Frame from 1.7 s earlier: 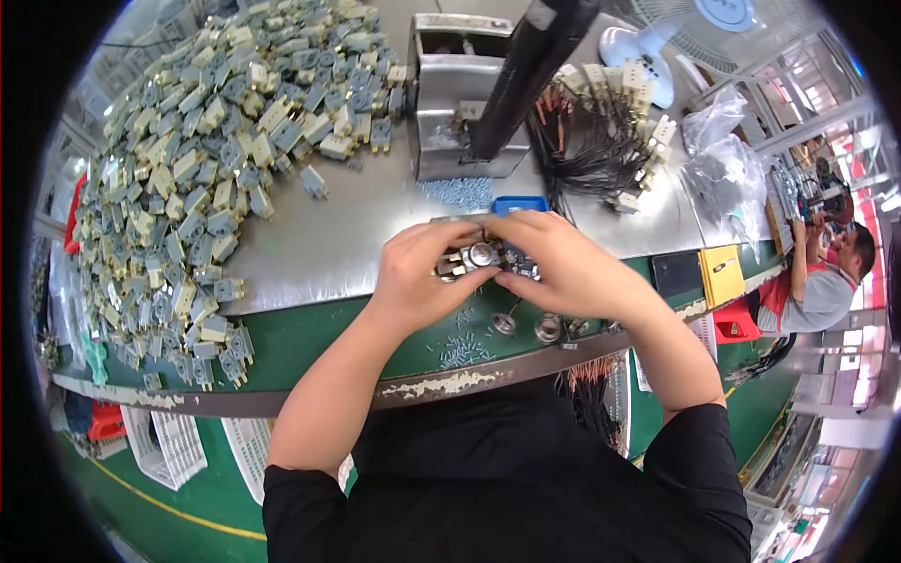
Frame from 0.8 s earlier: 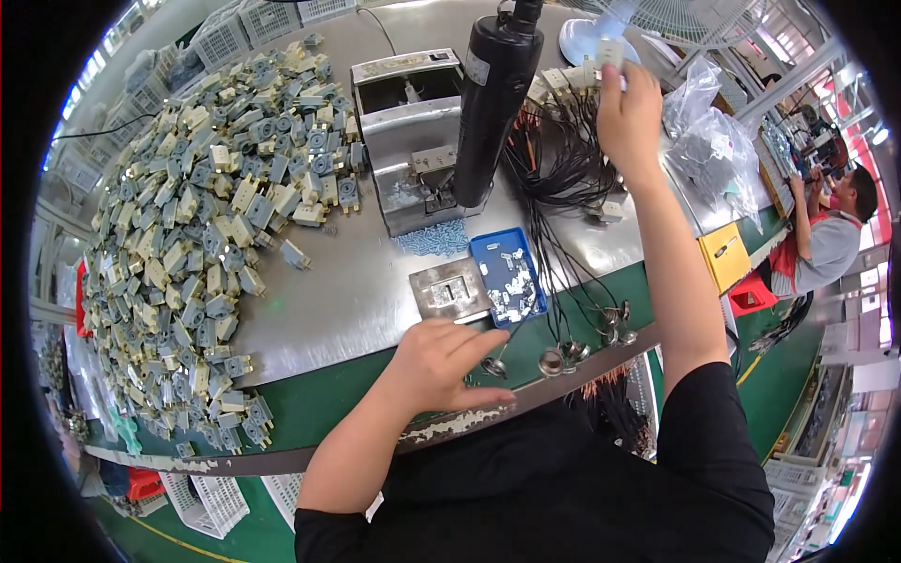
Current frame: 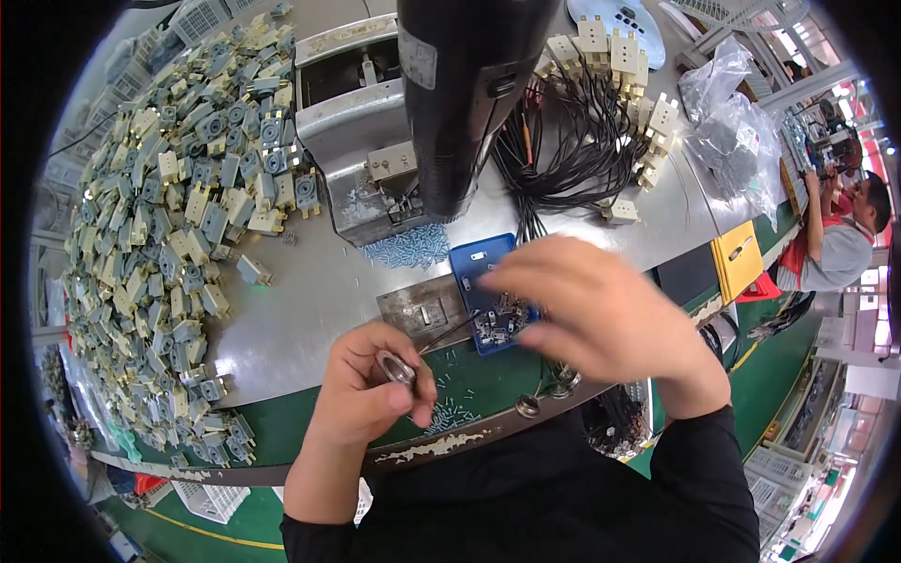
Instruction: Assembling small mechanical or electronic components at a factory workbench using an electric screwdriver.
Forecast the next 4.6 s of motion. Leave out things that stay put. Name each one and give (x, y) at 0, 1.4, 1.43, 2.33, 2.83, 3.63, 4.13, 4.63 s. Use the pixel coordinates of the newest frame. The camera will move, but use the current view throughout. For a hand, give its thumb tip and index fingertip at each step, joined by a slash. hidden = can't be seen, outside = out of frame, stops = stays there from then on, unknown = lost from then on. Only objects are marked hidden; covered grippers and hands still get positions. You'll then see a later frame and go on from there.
round metal cap with black lead: (396, 369) (415, 353) (416, 357) (400, 339) (392, 305) (395, 307) (435, 325) (464, 341)
grey and cream switch housing: (253, 270) (253, 270) (253, 270) (253, 270) (253, 270) (253, 270) (253, 270) (266, 305)
left hand: (400, 396)/(407, 354) (415, 368)/(435, 328) (418, 375)/(437, 334) (401, 333)/(396, 333) (391, 305)/(384, 288) (402, 309)/(391, 294) (338, 303)/(319, 264) (263, 326)/(253, 296)
right hand: (521, 332)/(497, 284) (448, 340)/(441, 324) (448, 344)/(441, 325) (430, 322)/(418, 313) (436, 319)/(403, 289) (443, 316)/(394, 285) (486, 318)/(460, 267) (504, 307)/(496, 289)

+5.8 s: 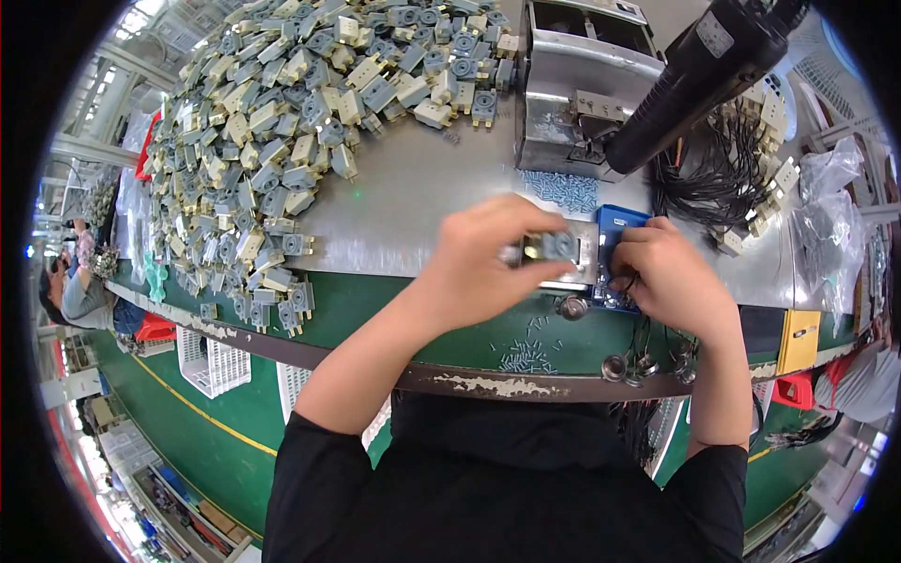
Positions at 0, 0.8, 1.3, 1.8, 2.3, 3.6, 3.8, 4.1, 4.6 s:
round metal cap with black lead: (570, 307) (618, 286) (599, 310) (646, 257) (661, 206) (569, 253) stops
left hand: (555, 269)/(557, 230) (514, 172)/(512, 148) (499, 116)/(492, 110) (541, 215)/(554, 199) (569, 260)/(568, 241) (568, 272)/(571, 238) stops
right hand: (629, 284)/(627, 274) (639, 267)/(632, 257) (633, 307)/(622, 295) (659, 267)/(653, 257) (673, 225)/(653, 209) (606, 262)/(592, 248) (607, 266)/(591, 251) (619, 256)/(598, 242) (613, 236)/(594, 220)

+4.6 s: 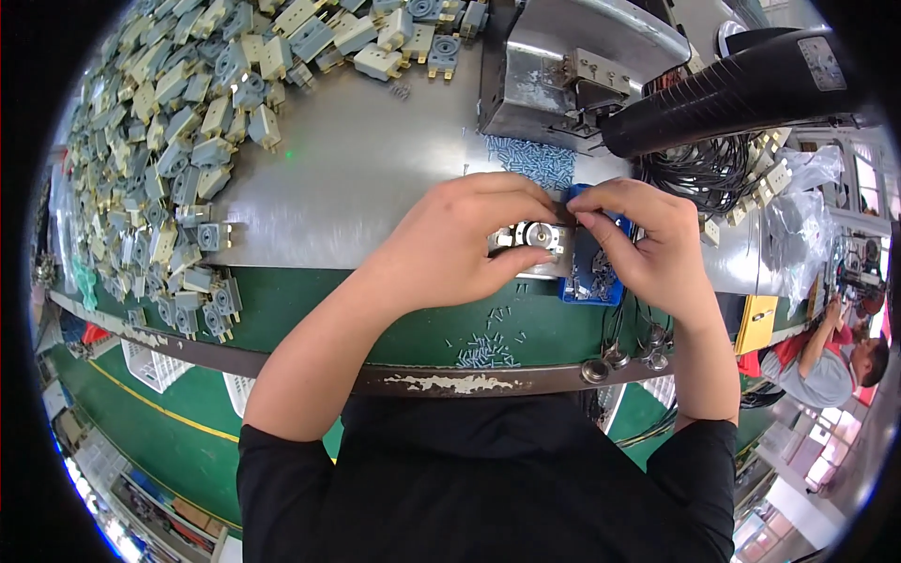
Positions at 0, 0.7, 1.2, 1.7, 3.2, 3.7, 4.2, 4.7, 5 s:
black electric screwdriver: (732, 96) (732, 96) (732, 96) (752, 77) (748, 186) (730, 217) (718, 238) (790, 96) (769, 51)
right hand: (593, 221)/(575, 202) (580, 225)/(573, 191) (584, 225)/(604, 198) (860, 154)/outside (883, 314)/(723, 144) (866, 329)/(706, 112) (847, 381)/(694, 95) unknown

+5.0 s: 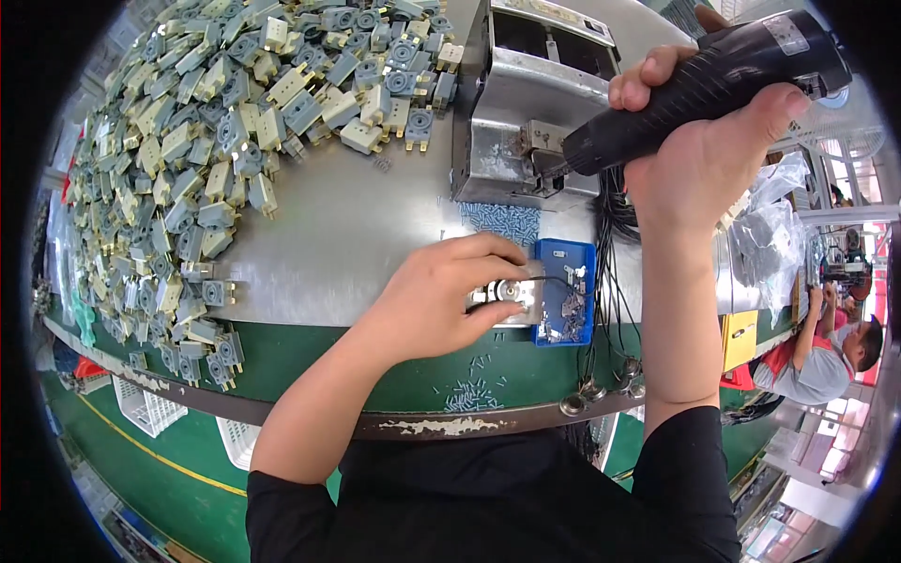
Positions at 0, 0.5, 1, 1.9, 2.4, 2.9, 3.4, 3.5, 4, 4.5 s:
black electric screwdriver: (707, 87) (694, 79) (691, 92) (651, 224) (640, 248) (647, 247) (595, 139) (594, 140) (638, 106) (638, 106)
round metal cap with black lead: (508, 291) (509, 291) (509, 291) (509, 286) (504, 284) (501, 286) (512, 307) (516, 311) (508, 300) (513, 289)
grey and cream switch housing: (494, 293) (494, 293) (494, 293) (497, 290) (493, 288) (491, 289) (496, 313) (498, 317) (485, 304) (490, 294)
right hand: (790, 119)/(773, 40) (789, 67)/(672, 18) (804, 103)/(647, 21) (803, 353)/(579, 82) (777, 404)/(580, 125) (818, 348)/(625, 95) (690, 122)/(630, 70) (659, 139)/(635, 75) (524, 337)/(521, 287) (535, 308)/(539, 277)

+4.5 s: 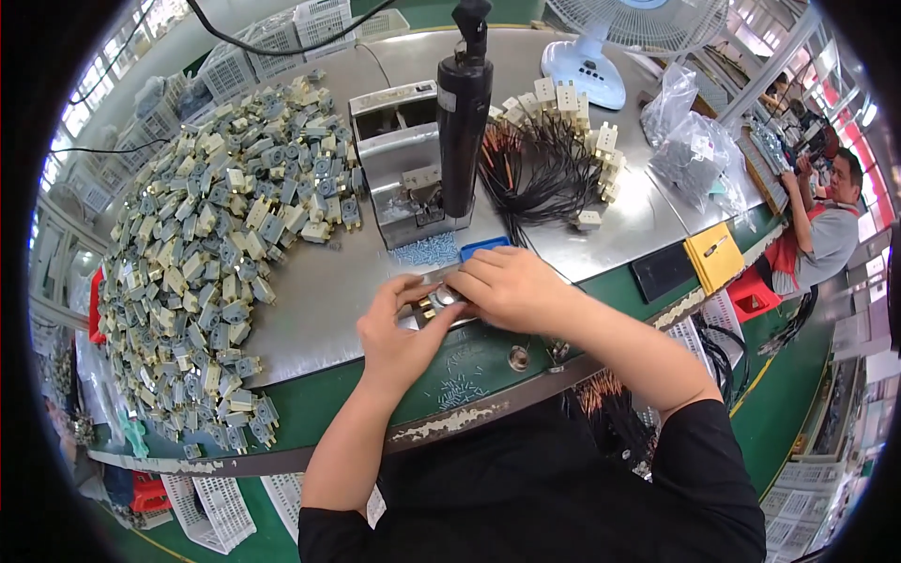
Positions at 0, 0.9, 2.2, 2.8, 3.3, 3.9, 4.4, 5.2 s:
round metal cap with black lead: (518, 358) (513, 360) (418, 285) (426, 279) (449, 311) (411, 280) (409, 267) (493, 293)
grey and cream switch housing: (262, 290) (262, 290) (262, 290) (262, 290) (262, 290) (262, 290) (262, 290) (277, 305)
left hand: (454, 310)/(420, 278) (484, 358)/(473, 337) (416, 299)/(428, 277) (429, 294)/(449, 273) (465, 343)/(462, 320) (409, 284)/(432, 275) (428, 275)/(432, 264) (285, 330)/(273, 304)
right hand: (473, 303)/(458, 276) (541, 323)/(523, 309) (461, 290)/(451, 280) (451, 282)/(449, 279) (453, 320)/(477, 302) (463, 289)/(426, 277) (461, 273)/(421, 258) (514, 299)/(507, 288)

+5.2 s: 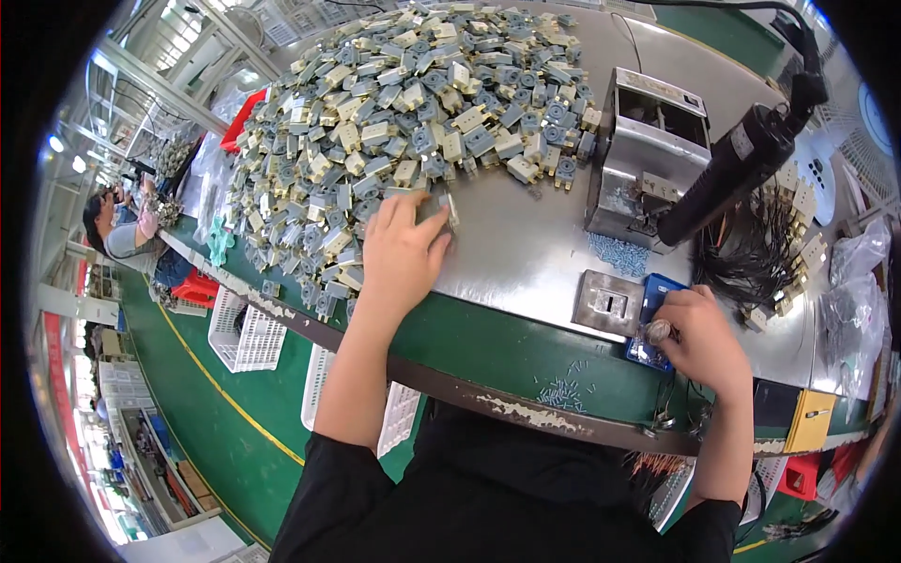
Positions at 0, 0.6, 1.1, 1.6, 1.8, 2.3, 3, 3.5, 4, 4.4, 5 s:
round metal cap with black lead: (657, 332) (699, 295) (750, 289) (743, 292) (744, 295) (720, 314) (666, 292) (647, 279) (639, 264) stops
grey and cream switch housing: (448, 211) (485, 236) (576, 268) (605, 303) stops
small coil springs: (534, 191) (534, 191) (534, 191) (534, 191) (534, 191) (532, 191) (589, 269) (600, 276) (595, 270) (600, 264) (599, 261)
left hand: (441, 238)/(444, 209) (474, 219)/(490, 224) (555, 255)/(581, 232) (601, 318)/(609, 294) (606, 317)/(613, 301) (533, 204)/(517, 183) (587, 267)/(600, 258) (586, 275)/(597, 266) (580, 261)/(596, 263) (583, 253)/(594, 258) (588, 272)/(584, 247)
right hand: (662, 344)/(664, 331) (672, 308)/(677, 301) (695, 288)/(701, 287) (689, 291)/(695, 288) (691, 292)/(696, 293) (678, 305)/(675, 288) (644, 301)/(634, 288) (611, 297)/(617, 277) (608, 284)/(618, 267) (599, 280)/(609, 260) (618, 269)/(616, 261)

